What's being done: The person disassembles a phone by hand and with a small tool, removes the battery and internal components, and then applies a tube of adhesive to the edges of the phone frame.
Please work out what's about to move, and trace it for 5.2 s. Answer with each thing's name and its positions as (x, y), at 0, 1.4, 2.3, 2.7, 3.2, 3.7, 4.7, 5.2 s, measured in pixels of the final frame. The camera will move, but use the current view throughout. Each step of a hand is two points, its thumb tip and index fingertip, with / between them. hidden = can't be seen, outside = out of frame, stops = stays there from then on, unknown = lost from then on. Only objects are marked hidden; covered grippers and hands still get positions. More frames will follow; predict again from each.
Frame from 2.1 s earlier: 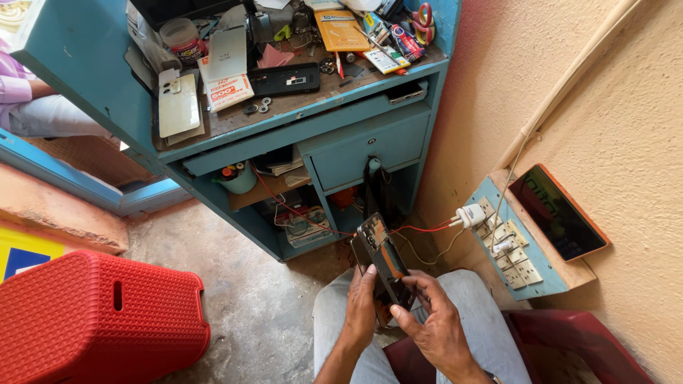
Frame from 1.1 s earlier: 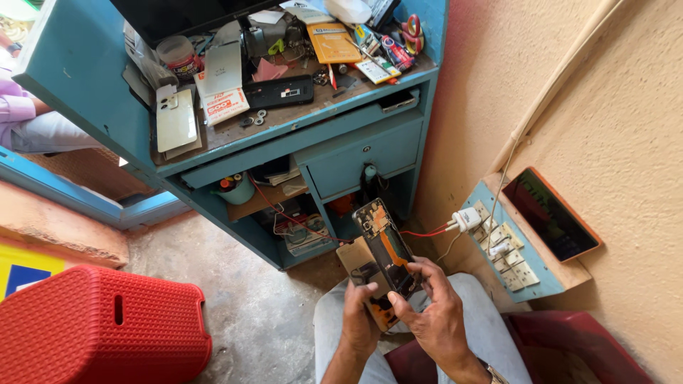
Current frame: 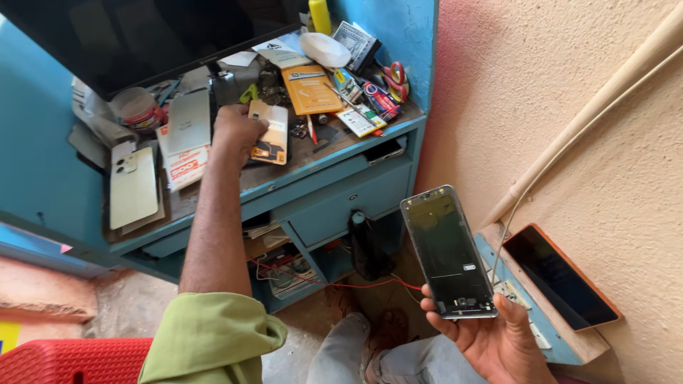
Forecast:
black phone frame: (448, 254) (448, 266) (329, 125) (302, 105) (308, 118) stops
eyeglasses: hidden hidden (194, 228) (224, 310) (253, 317) (348, 367) hidden hidden
left hand: (269, 122)/(259, 110) (256, 99)/(258, 98) (188, 244)/(191, 234) (217, 343)/(220, 331) (240, 346)/(242, 332) outside/(319, 371) outside outside
right hand: (502, 292)/(445, 278) (495, 294)/(444, 277) (362, 130)/(332, 138) (323, 101)/(302, 113) (341, 129)/(334, 137) (392, 317)/(375, 302) outside unknown

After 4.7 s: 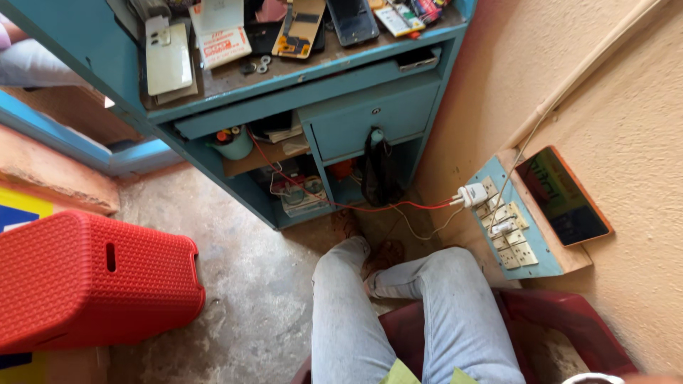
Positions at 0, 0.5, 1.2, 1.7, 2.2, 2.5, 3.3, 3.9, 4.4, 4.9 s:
black phone frame: (351, 16) (351, 16) (351, 16) (351, 16) (359, 4) outside (339, 158) (349, 200) (352, 202) (354, 205)
copper-backed phone display panel: (299, 29) (299, 29) (299, 29) (299, 29) (313, 27) (312, 23) (299, 20) stops
red and blue adhesive tube: (427, 9) (427, 9) (427, 9) (427, 9) (427, 9) (427, 9) (427, 9) outside (425, 2) outside
left hand: (347, 379)/(334, 361) (341, 350)/(325, 325) (293, 134)/(266, 104) (327, 68)/(279, 22) (318, 60)/(267, 10) (311, 55)/outside (321, 137)/(330, 122) (334, 179)/(348, 165) stops

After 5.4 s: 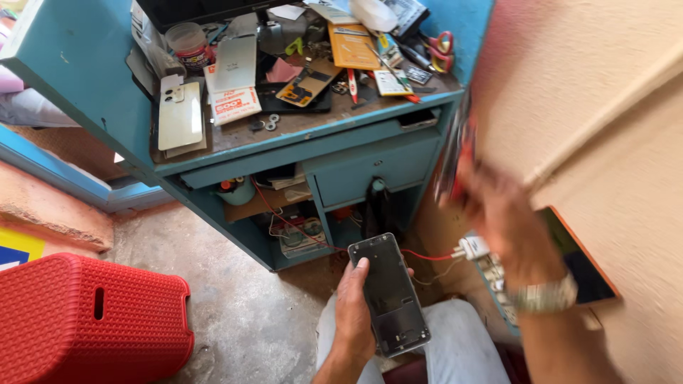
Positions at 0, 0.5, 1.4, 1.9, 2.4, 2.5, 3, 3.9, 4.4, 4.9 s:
black phone frame: (388, 294) (417, 357) (364, 310) (418, 326) (444, 347) (443, 348) (445, 341) (445, 341) (445, 341) (450, 347)
red and blue adhesive tube: (457, 155) (505, 322) (397, 277) (450, 298) (493, 332) (492, 342) (454, 376) (477, 337) (489, 353) (475, 333)
small black tube cap: hidden (507, 259) (405, 241) (452, 266) (484, 299) (482, 307) (409, 356) (329, 190) (291, 110) (278, 105)
left hand: (363, 259)/(385, 248) (385, 306)/(412, 301) (341, 280)/(359, 270) (395, 299)/(397, 294) (426, 322)/(413, 313) (424, 327)/(409, 314) (415, 365)/(418, 346) (298, 189)/(291, 184) (294, 111)/(290, 103) (432, 318)/(413, 304)
right hand: (464, 160)/(449, 156) (489, 329)/(482, 314) (387, 294)/(390, 286) (433, 311)/(436, 304) (476, 336)/(487, 329) (478, 350)/(487, 341) outside (483, 346)/(462, 344) (492, 360)/(473, 354) (473, 341)/(470, 337)

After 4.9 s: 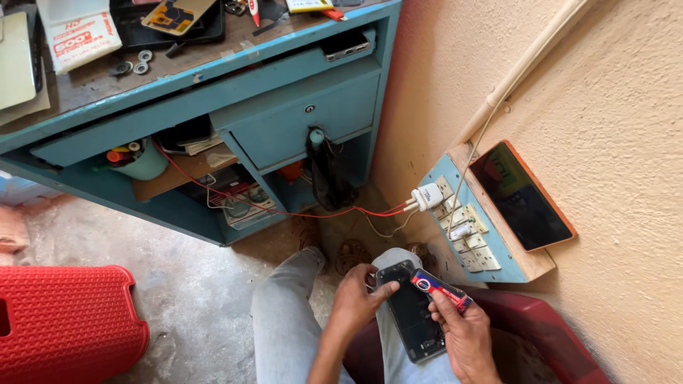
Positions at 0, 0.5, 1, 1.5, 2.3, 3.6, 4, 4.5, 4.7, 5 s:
left hand: (394, 281)/(375, 268) (391, 284)/(383, 279) stops

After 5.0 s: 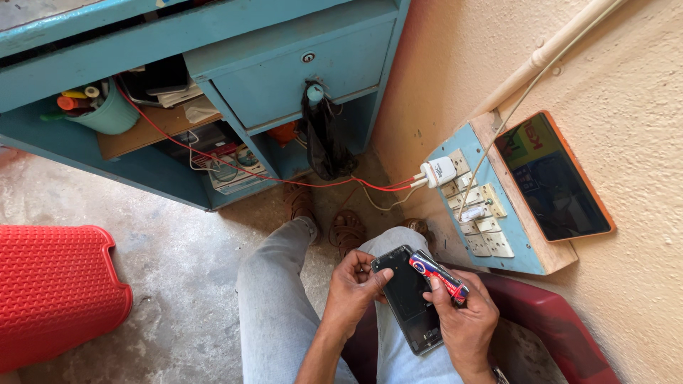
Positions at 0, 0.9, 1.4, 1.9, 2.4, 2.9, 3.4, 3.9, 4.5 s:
red and blue adhesive tube: (439, 277) (437, 279) (438, 289) (441, 297) (449, 314) (459, 336) (472, 352) (513, 327) (446, 280)
right hand: (434, 281)/(437, 272) (434, 282)/(443, 271) (437, 292)/(447, 279) (440, 302)/(451, 289) (448, 318)/(458, 306) (459, 339)/(469, 326) (472, 357)/(482, 346) (516, 337)/(511, 324) (445, 283)/(445, 273)

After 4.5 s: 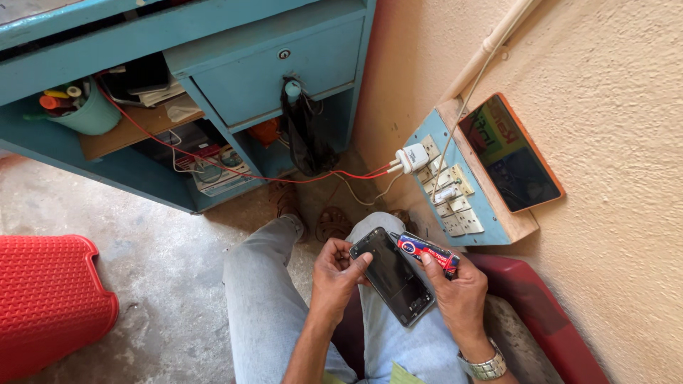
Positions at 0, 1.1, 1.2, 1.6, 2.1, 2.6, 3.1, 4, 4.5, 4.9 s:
black phone frame: (393, 276) (393, 276) (393, 277) (394, 277) (382, 257) (378, 265) stops
red and blue adhesive tube: (428, 254) (426, 253) (426, 253) (429, 255) (465, 262) (440, 267) (433, 264) (434, 262) (436, 262) (440, 262)
left hand: (368, 255)/(357, 250) (369, 255)/(359, 252) (370, 255)/(359, 252) (370, 255)/(358, 251) (362, 267)/(348, 247) (355, 278)/(358, 275) stops
right hand: (426, 256)/(427, 248) (424, 256)/(423, 247) (423, 256)/(423, 247) (427, 258)/(427, 249) (473, 271)/(466, 253) (439, 269)/(442, 254) (430, 265)/(441, 253) (431, 264)/(441, 252) (434, 265)/(443, 251) (436, 263)/(447, 251)

